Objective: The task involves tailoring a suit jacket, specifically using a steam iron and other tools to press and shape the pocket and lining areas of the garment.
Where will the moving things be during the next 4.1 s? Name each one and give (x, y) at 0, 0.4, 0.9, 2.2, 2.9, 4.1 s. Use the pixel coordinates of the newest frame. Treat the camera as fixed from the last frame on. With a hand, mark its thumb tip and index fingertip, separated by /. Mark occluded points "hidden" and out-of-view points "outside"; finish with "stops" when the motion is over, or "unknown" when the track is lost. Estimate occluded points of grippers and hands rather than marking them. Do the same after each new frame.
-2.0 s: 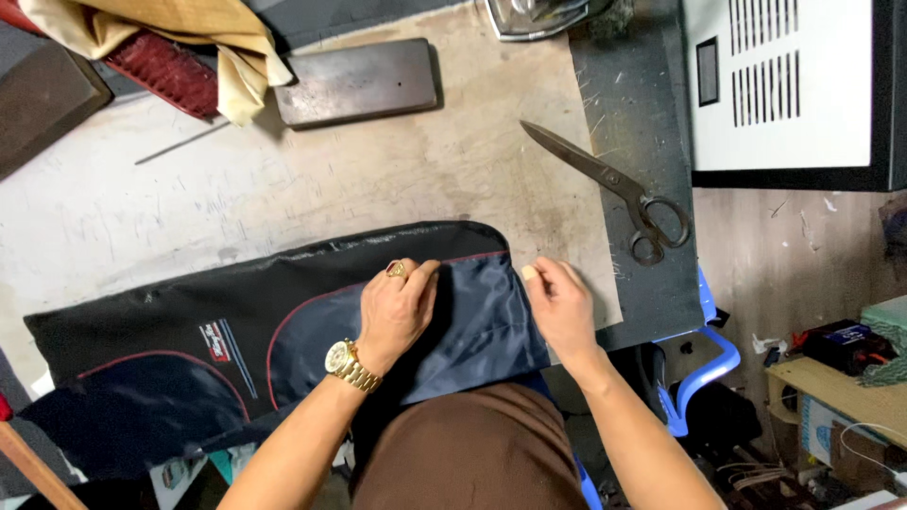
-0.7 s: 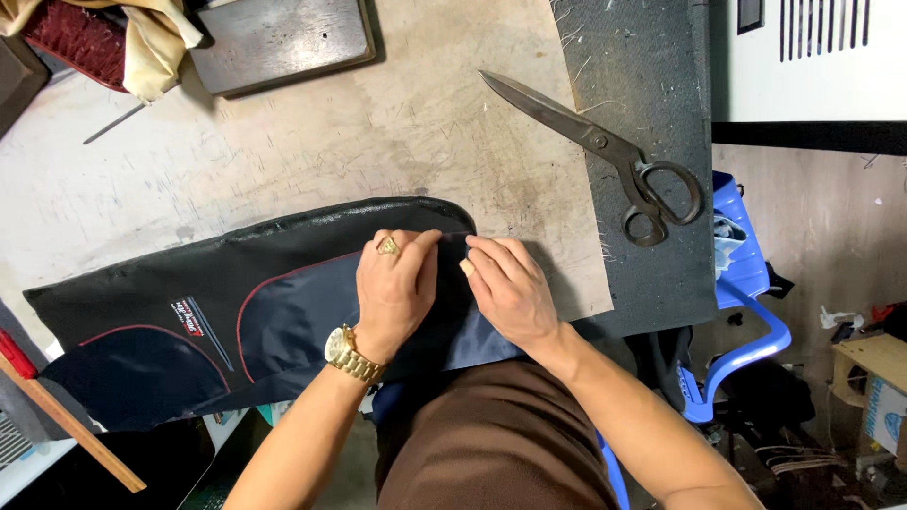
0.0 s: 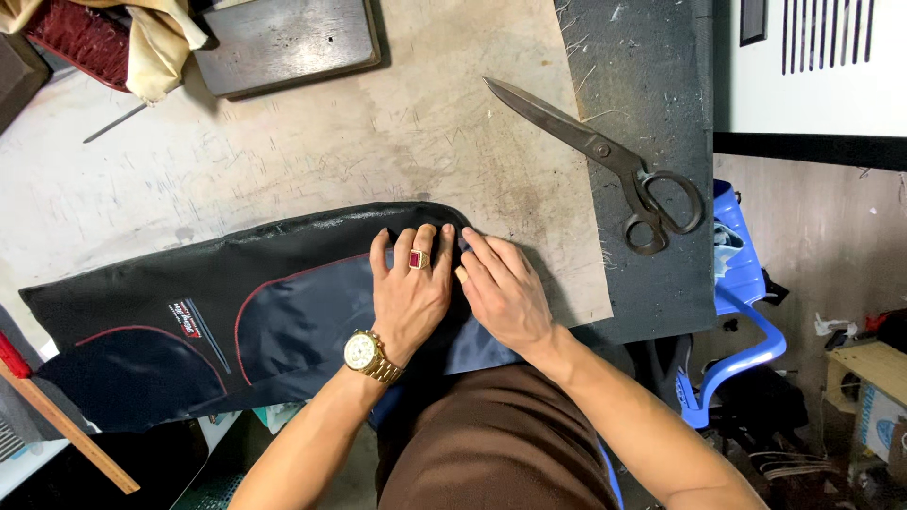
black and navy lined jacket panel: (266, 319) (270, 316) (272, 317) (243, 324) (266, 327) (277, 333)
left hand: (441, 259)/(449, 229) (443, 257)/(450, 228) (447, 253)/(455, 220) (454, 233)/(448, 222) (452, 233)/(451, 226) (446, 243)/(436, 241)
right hand: (458, 265)/(462, 254) (462, 268)/(462, 253) (465, 269)/(464, 257) (468, 296)/(478, 283) (461, 250)/(476, 221) (449, 256)/(455, 247)

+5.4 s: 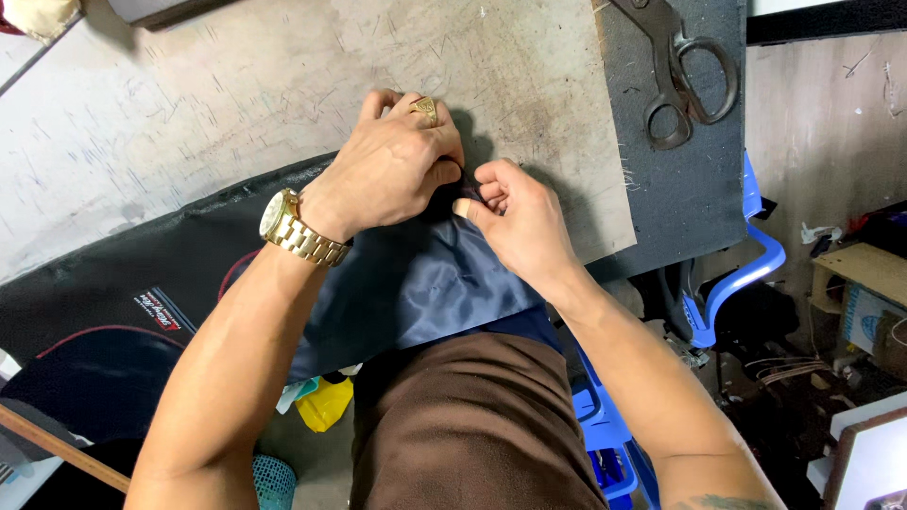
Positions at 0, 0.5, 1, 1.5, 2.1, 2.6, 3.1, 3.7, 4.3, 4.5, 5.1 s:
left hand: (451, 163)/(442, 172) (457, 176)/(439, 181) (450, 176)/(442, 184) (449, 175)/(435, 183) (457, 176)/(443, 180) (458, 177)/(443, 184) (452, 164)/(442, 183) (447, 158)/(437, 178) (446, 154)/(440, 175) (448, 157)/(444, 172) (444, 179)/(455, 158)
right hand: (456, 207)/(474, 184) (461, 191)/(463, 195) (460, 199)/(476, 192) (460, 208)/(474, 169) (465, 194)/(469, 175) (465, 196)/(472, 197) (463, 193)/(482, 190) (464, 209)/(479, 182) (459, 187)/(474, 181) (462, 177)/(473, 174) (458, 166)/(497, 171)

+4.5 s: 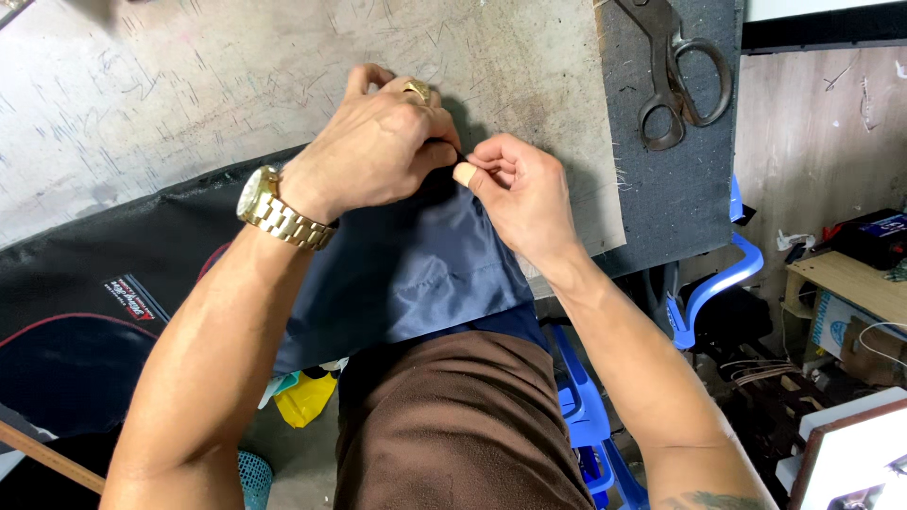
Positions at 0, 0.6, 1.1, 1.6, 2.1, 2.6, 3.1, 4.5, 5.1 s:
black and navy lined jacket panel: (227, 280) (216, 280) (181, 293) (173, 320) (175, 314) (175, 307) (182, 305) (172, 311) (173, 313)
steam iron: hidden hidden hidden (553, 155) (533, 161) (533, 134) (532, 130) (459, 118) (456, 123)
left hand: (444, 148)/(439, 163) (439, 170)/(452, 149) (450, 171)/(438, 161) (440, 178)/(435, 169) (431, 178)/(429, 166) (422, 170)/(390, 139) (423, 169)/(391, 132) (385, 182)/(353, 148) (375, 179)/(347, 146)
right hand: (457, 169)/(468, 167) (453, 158)/(493, 165) outside (515, 139)/(540, 126) (514, 190)/(536, 151) (525, 190)/(531, 124) (528, 190)/(531, 125) (458, 173)/(459, 103) (462, 177)/(458, 106)

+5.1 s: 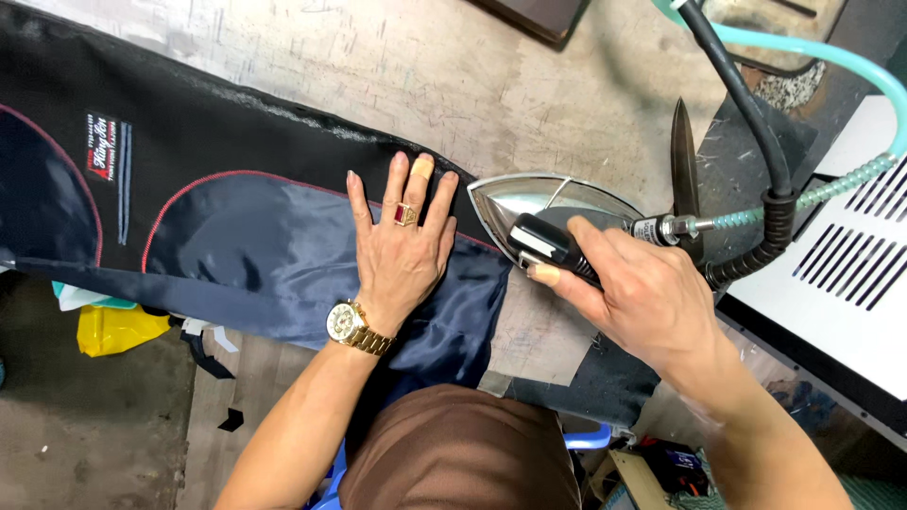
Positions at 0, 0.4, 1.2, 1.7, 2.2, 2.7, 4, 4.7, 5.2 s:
steam iron: (567, 234) (541, 208) (523, 197) (486, 182) (466, 169) (474, 176) (668, 181) (556, 57) (556, 57)
dark rectangular pressing block: (531, 17) (531, 17) (531, 17) (531, 17) (531, 17) outside (464, 206) (474, 185) (472, 188)
left hand: (449, 213)/(454, 176) (404, 207)/(418, 173) (404, 190)/(400, 141) (350, 185)/(347, 137) (292, 139)/(307, 112) (509, 35)/outside (307, 167)/(314, 141) (364, 164)/(347, 117) (358, 153)/(348, 107)
right hand: (542, 273)/(576, 224) (503, 244)/(546, 197) (483, 232)/(518, 178) (440, 223)/(473, 164) (419, 206)/(456, 140) (418, 230)/(457, 163) (645, 213)/(684, 170) (378, 189)/(378, 164) (417, 204)/(432, 163)

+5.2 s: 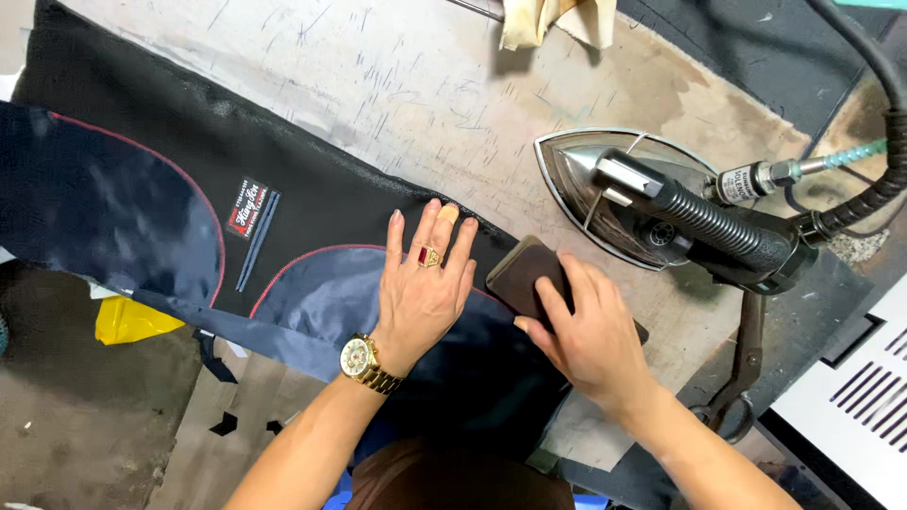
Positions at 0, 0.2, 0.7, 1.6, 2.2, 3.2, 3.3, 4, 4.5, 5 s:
steam iron: (666, 210) (666, 210) (591, 240) (565, 231) (552, 235) (641, 216) (640, 213) (625, 229) (583, 260) (581, 258)
dark rectangular pressing block: (564, 297) (549, 324) stops
left hand: (472, 256)/(475, 219) (465, 255)/(470, 223) (424, 251)/(457, 210) (411, 238)/(420, 197) (385, 223)/(385, 188) (375, 211)/(379, 188) (378, 213)/(383, 193) (429, 251)/(432, 217) (414, 246)/(412, 214) (414, 235)/(416, 203)
right hand: (521, 312)/(542, 280) (567, 285)/(623, 248) (544, 312)/(554, 243) (501, 287)/(530, 229) (491, 290)/(519, 232) (606, 243)/(640, 201) (609, 230)/(646, 195) (599, 261)/(617, 214) (521, 329)/(541, 273) (519, 326)/(541, 273)

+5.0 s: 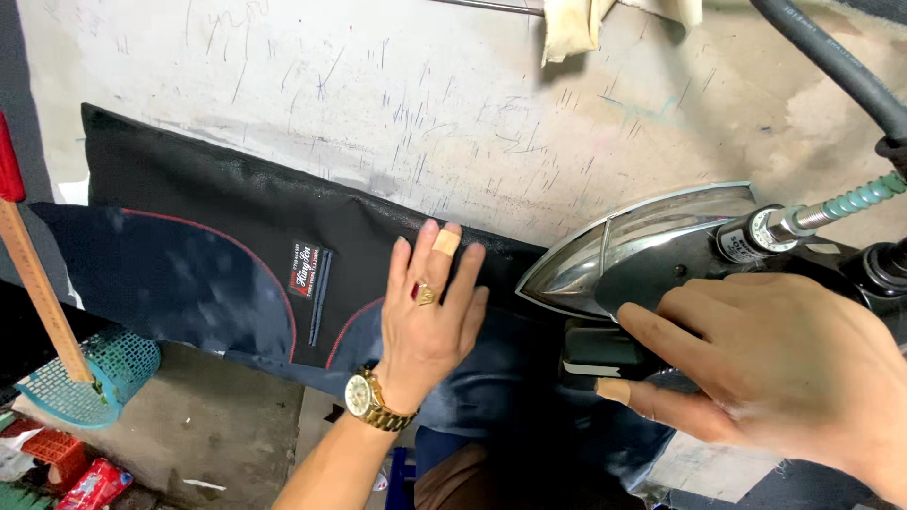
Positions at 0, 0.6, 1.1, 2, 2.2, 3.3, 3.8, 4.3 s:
black and navy lined jacket panel: (347, 300) (359, 301) (346, 303) (304, 335) (309, 339) (331, 323) (393, 326) (461, 375)
steam iron: (680, 272) (676, 270) (698, 265) (591, 250) (581, 237) outside stops
dark rectangular pressing block: (631, 375) (631, 375) (631, 375) (631, 375) (631, 375) (652, 354) (515, 262) (542, 261)
left hand: (475, 283)/(472, 250) (495, 286)/(485, 245) (485, 272)/(477, 230) (333, 234)/(327, 189) (324, 240)/(318, 191) (335, 233)/(328, 180) (350, 241)/(345, 195) (533, 315)/(590, 248)
right hand: (612, 394)/(633, 319) (616, 395)/(632, 322) (648, 391)/(651, 320) (505, 341)/(575, 322) (494, 318)/(568, 301) (626, 381)/(638, 348) (575, 355)/(580, 349) (781, 452)/(774, 427)

